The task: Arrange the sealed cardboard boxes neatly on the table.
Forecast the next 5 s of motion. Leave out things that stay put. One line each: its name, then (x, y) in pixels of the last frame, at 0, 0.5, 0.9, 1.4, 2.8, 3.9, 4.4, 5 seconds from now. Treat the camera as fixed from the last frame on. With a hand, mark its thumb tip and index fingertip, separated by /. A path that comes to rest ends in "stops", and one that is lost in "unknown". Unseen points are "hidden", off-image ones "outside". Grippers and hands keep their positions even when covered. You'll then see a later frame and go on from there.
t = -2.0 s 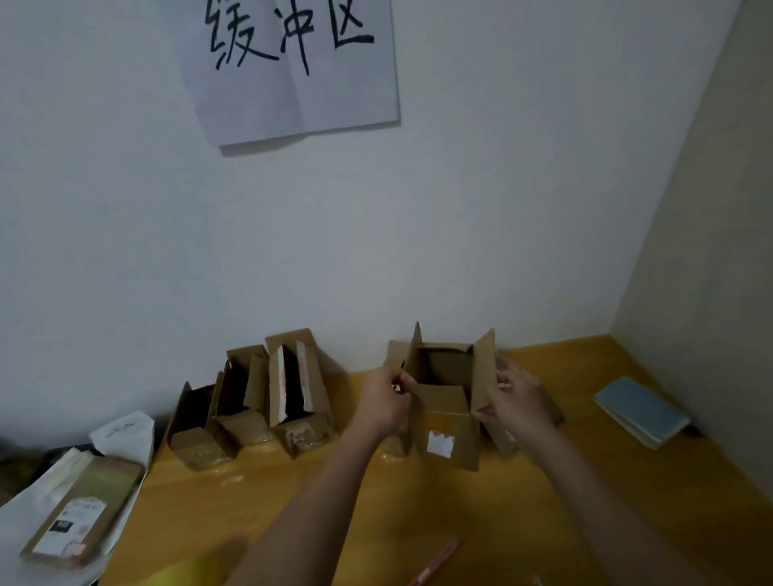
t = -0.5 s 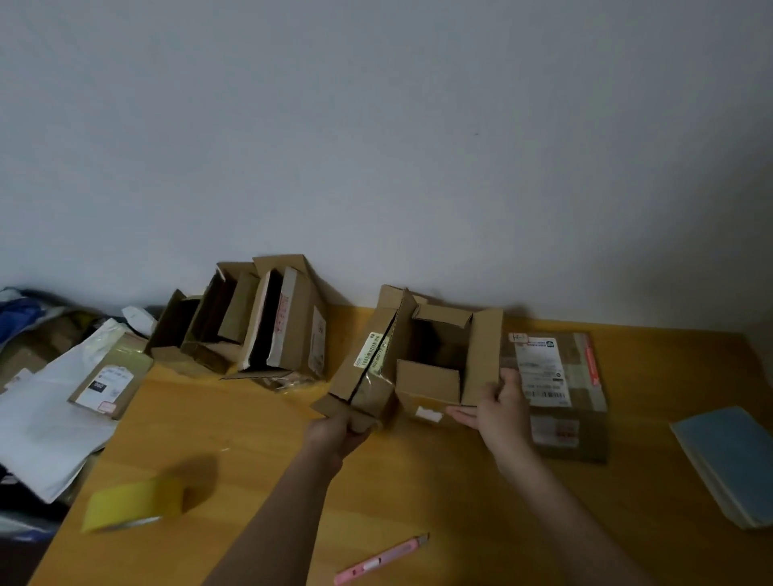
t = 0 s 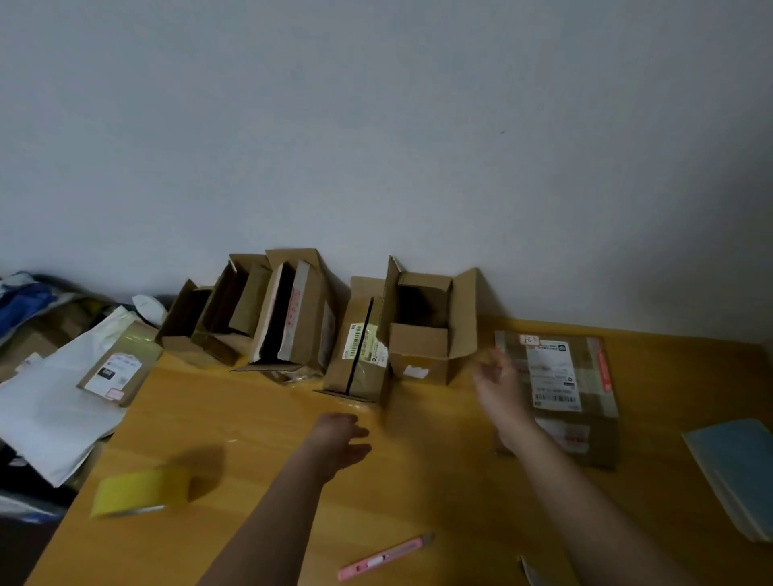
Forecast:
cardboard box with red-printed tape: (559, 396) (552, 395) (544, 400) (525, 482) (190, 532) (214, 550) (222, 543) (221, 532)
left hand: (356, 427)/(360, 420) (428, 422)/(431, 423) (463, 431)/(462, 426) (509, 421)/(450, 389) outside/(112, 554) (162, 580)/(132, 544) (159, 573)/(156, 528) (158, 535)/(173, 497)
right hand: (473, 370)/(489, 347) (582, 418)/(629, 414) (581, 406)/(586, 405) (569, 510)/(591, 527) (204, 561)/(201, 526) (233, 556)/(234, 497) (233, 552)/(227, 522) (218, 526)/(223, 490)

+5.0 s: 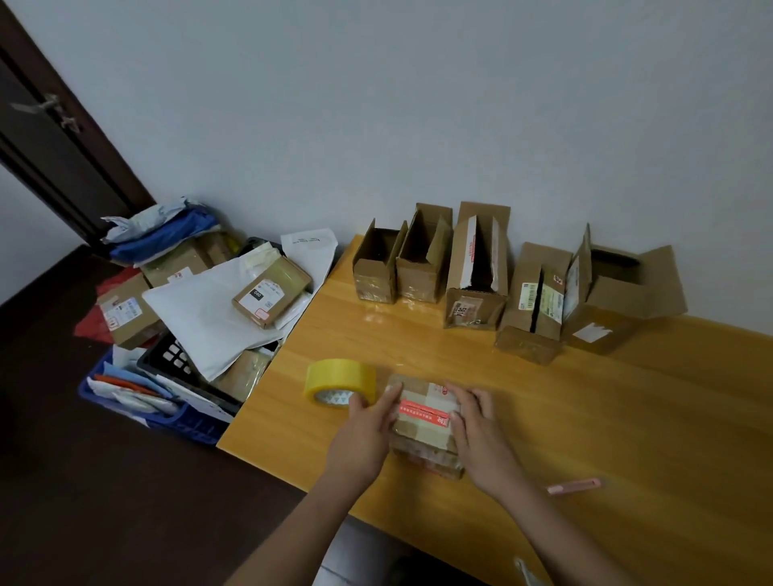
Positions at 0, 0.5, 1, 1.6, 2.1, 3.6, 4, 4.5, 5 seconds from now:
cardboard box with red-printed tape: (426, 424) (449, 411) (445, 407) (453, 413) stops
yellow tape roll: (341, 383) (341, 383) (341, 383) (348, 383) (328, 397) (276, 408) (315, 402) (352, 443) (393, 477)
left hand: (394, 405)/(401, 379) (453, 419)/(431, 370) (437, 399)/(412, 356) (336, 368)/(329, 345) (310, 387)/(311, 391) (269, 386)/(272, 408) (316, 373)/(304, 397) (360, 394)/(346, 426) (405, 430)/(395, 464)
right hand: (450, 409)/(445, 383) (449, 424)/(468, 374) (463, 404)/(472, 367) (375, 348)/(365, 332) (370, 394)/(372, 386) (335, 363)/(343, 364) (369, 333)/(370, 342) (431, 362)/(443, 379) (469, 385)/(473, 402)

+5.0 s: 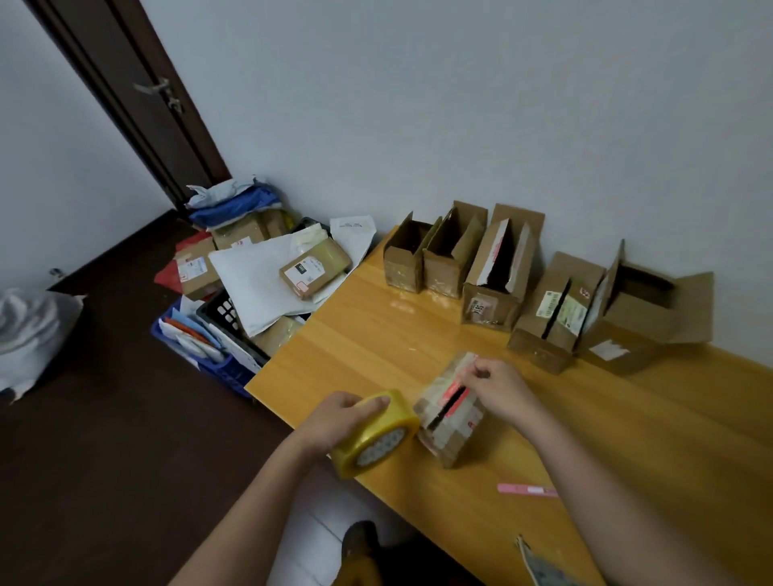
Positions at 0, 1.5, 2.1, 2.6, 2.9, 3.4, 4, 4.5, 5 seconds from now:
cardboard box with red-printed tape: (451, 411) (482, 437) (478, 441) (479, 440) (478, 439) (473, 435) (469, 431) (481, 419) (474, 419)
yellow tape roll: (376, 435) (464, 411) (481, 415) (483, 416) (486, 420) (419, 448) (408, 446) (423, 416) (405, 435)
left hand: (389, 395)/(376, 422) (495, 372)/(457, 394) (517, 374)/(472, 393) (514, 371)/(466, 387) (521, 377)/(472, 387) (466, 398)/(425, 400) (454, 398)/(416, 403) (472, 376)/(436, 376) (456, 392)/(415, 393)
right hand: (459, 370)/(460, 386) (541, 399)/(540, 415) (520, 416)/(536, 427) (514, 461)/(519, 393) (506, 477)/(519, 395) (504, 472)/(521, 393) (480, 462)/(509, 392) (475, 461)/(517, 380) (482, 463)/(507, 381)

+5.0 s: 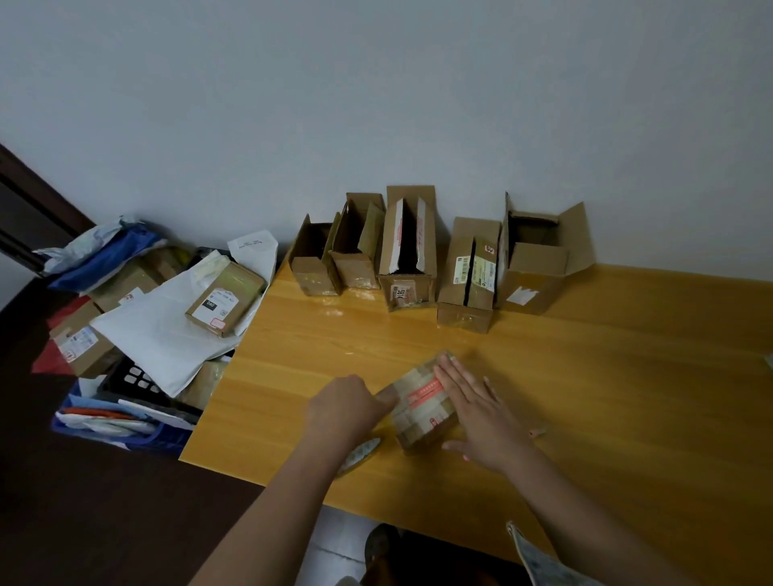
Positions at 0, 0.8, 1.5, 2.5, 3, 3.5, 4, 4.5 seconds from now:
cardboard box with red-printed tape: (425, 402) (417, 401) (419, 386) (427, 372) stops
yellow tape roll: (358, 452) (356, 445) (354, 439) (344, 467) (346, 471) (351, 467) (345, 474) (335, 479)
pink utility knife: (535, 433) (535, 433) (535, 433) (535, 433) (535, 433) (487, 467) (454, 416) (396, 416)
left hand: (396, 389)/(358, 404) (382, 405)/(354, 429) (360, 420)/(355, 416) (364, 428)/(358, 432) (366, 428)/(372, 421) (376, 409)/(371, 423) (371, 404)/(361, 424) (357, 419)/(356, 433)
right hand: (442, 444)/(441, 360) (441, 433)/(434, 355) (387, 412)/(395, 364) (386, 396)/(398, 355) (437, 382)/(444, 355) (501, 480)/(492, 470) (464, 424)/(464, 406) (418, 408)/(412, 394)

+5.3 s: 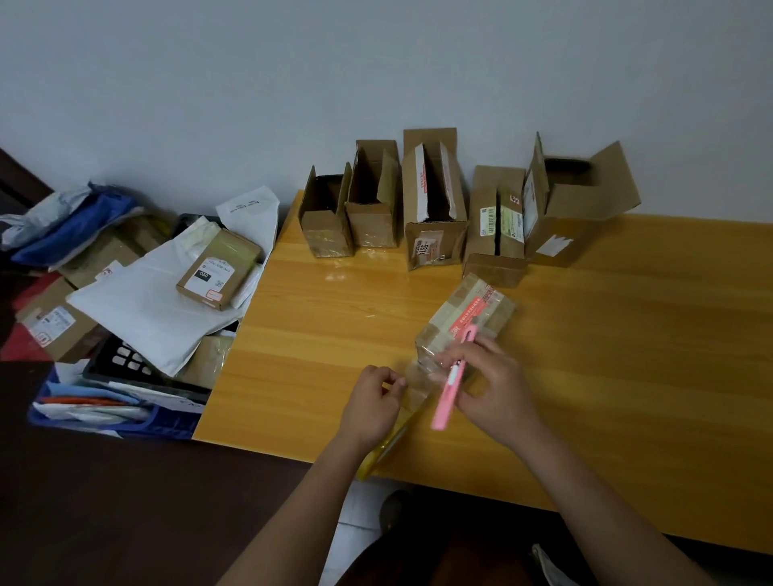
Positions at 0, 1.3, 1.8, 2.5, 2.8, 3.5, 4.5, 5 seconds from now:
cardboard box with red-printed tape: (466, 326) (466, 326) (466, 326) (466, 326) (466, 326) (466, 326) (453, 332) (450, 329)
yellow tape roll: (384, 443) (387, 443) (380, 436) (379, 435) (372, 435) (272, 396) (300, 385) (300, 385)
pink utility knife: (453, 381) (457, 394) (543, 355) (516, 414) stops
left hand: (404, 377)/(404, 387) (393, 371)/(394, 386) (386, 389)/(392, 391) (393, 387)/(396, 391) (372, 394)/(332, 346) (299, 393)/(315, 359) (404, 370)/(441, 330) (443, 365)/(443, 331)
right hand: (435, 372)/(437, 361) (427, 392)/(431, 397) (528, 327)/(525, 331) (400, 398)/(403, 392) (389, 384)/(393, 395) (353, 378)/(365, 392) (472, 329)/(463, 313) (447, 373)/(458, 313)

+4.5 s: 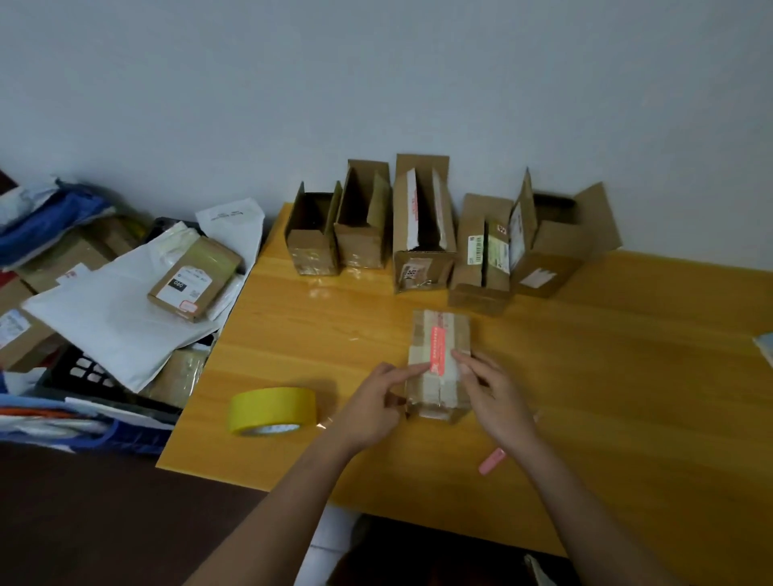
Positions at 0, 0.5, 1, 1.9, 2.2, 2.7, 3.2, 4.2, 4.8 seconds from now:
cardboard box with red-printed tape: (438, 364) (435, 360) (434, 362) (436, 362) (434, 361) (432, 372) (439, 362) (417, 348) (422, 346)
yellow tape roll: (273, 411) (273, 411) (273, 411) (273, 411) (273, 411) (273, 411) (273, 411) (273, 411) (280, 430)
left hand: (387, 403)/(428, 364) (428, 401)/(429, 364) (420, 409)/(428, 368) (429, 404)/(428, 369) (423, 407)/(428, 371) (436, 417)/(434, 378) (395, 344)/(389, 337) (371, 381)/(373, 369) (288, 428)/(284, 410)
right hand: (459, 366)/(450, 348) (432, 408)/(444, 346) (436, 410)/(446, 345) (440, 409)/(445, 344) (443, 410)/(446, 348) (471, 410)/(444, 354) (471, 369)/(486, 337) (429, 392)/(421, 336) (350, 428)/(341, 400)

